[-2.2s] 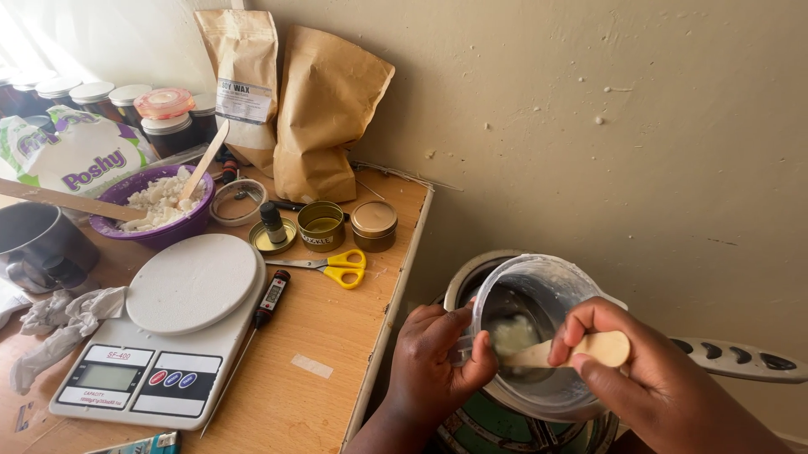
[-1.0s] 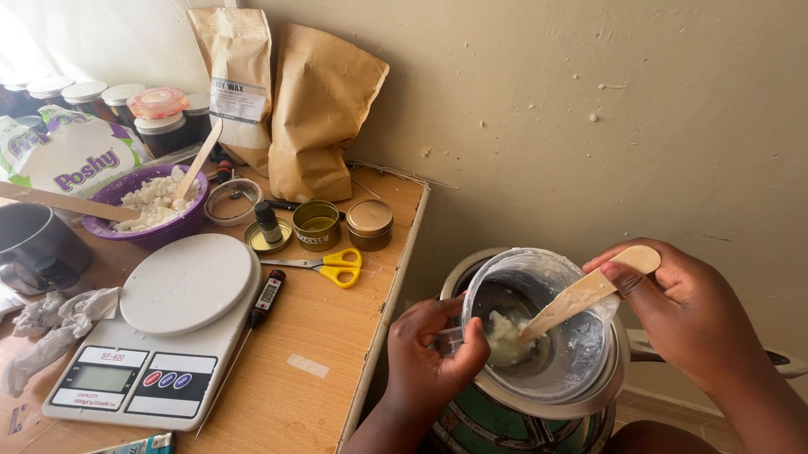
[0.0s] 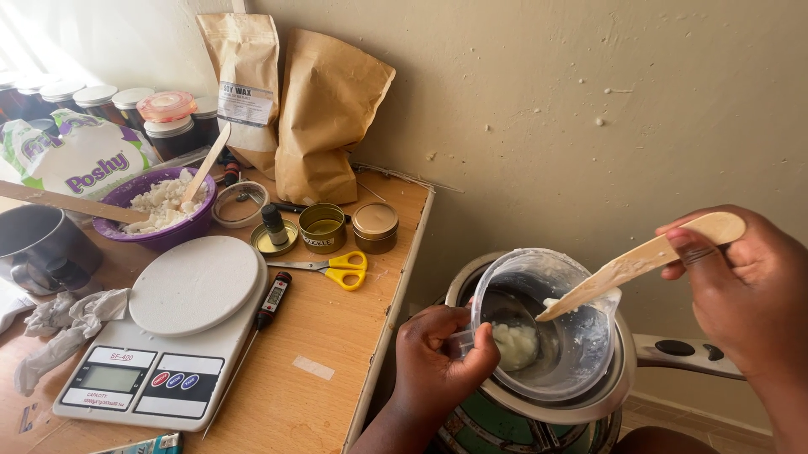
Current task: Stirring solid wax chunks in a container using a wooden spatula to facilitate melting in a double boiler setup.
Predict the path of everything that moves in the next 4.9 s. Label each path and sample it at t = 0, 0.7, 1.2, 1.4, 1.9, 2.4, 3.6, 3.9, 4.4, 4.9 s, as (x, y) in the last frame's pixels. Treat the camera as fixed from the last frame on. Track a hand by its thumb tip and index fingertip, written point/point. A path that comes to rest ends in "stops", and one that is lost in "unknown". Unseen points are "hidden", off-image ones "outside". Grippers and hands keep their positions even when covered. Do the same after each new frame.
wooden spatula: (638, 264) (709, 239) (688, 309) (634, 316) (589, 312) (593, 293) (682, 258) (621, 292) (674, 277) (639, 291)
right hand: (676, 225)/(669, 232) (786, 197)/(764, 204) (775, 288)/(747, 284) (694, 288)/(666, 283) (628, 288)/(611, 288) (643, 264)/(633, 263) (767, 212)/(761, 220) (680, 250)/(674, 251) (736, 240)/(734, 244) unknown

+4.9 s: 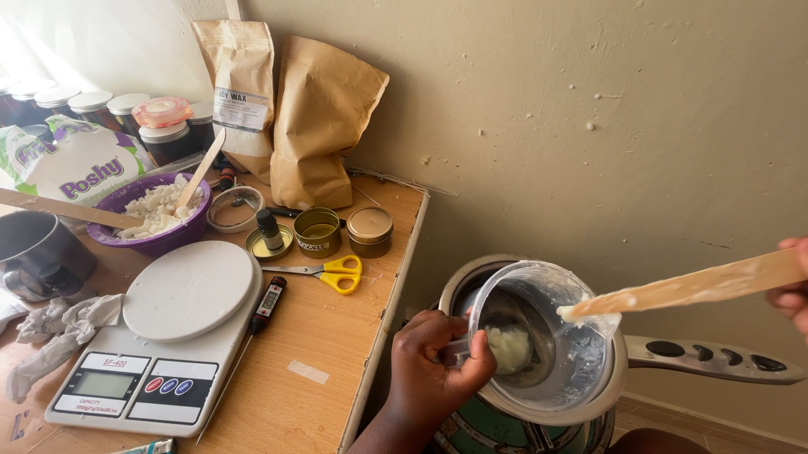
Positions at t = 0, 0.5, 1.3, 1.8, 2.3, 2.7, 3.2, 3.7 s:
wooden spatula: (628, 291) (588, 307) (628, 298) (571, 299) (650, 274) (676, 316) (615, 335) (602, 299)

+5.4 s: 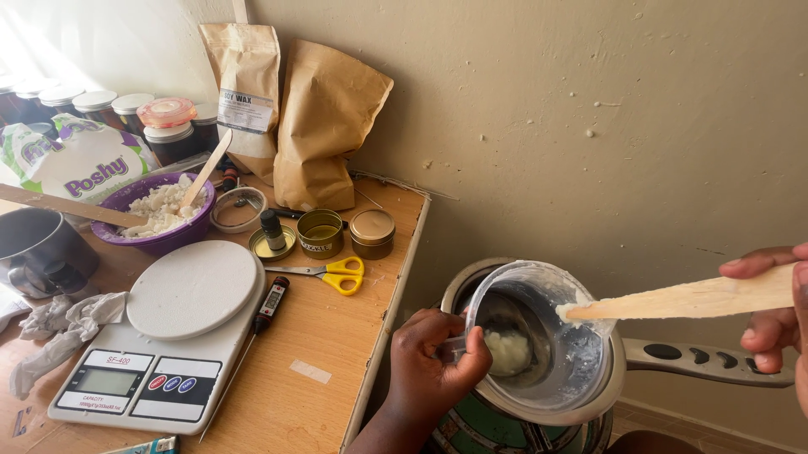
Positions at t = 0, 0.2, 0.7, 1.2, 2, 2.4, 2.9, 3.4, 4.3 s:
wooden spatula: hidden (693, 300) (675, 306) (691, 306) (555, 244) (517, 277) (642, 292) (621, 263) (540, 306)

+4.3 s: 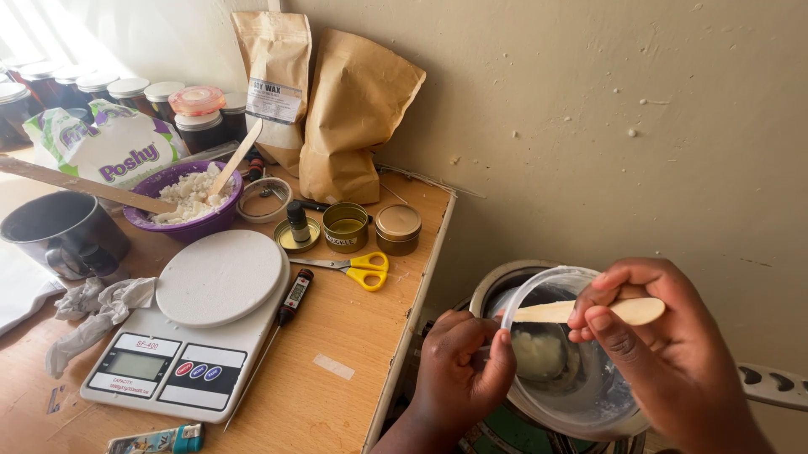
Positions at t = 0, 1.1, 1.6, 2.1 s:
wooden spatula: (583, 311) (641, 278) hidden hidden
right hand: (597, 319)/(594, 296) (679, 250)/(668, 265) unknown

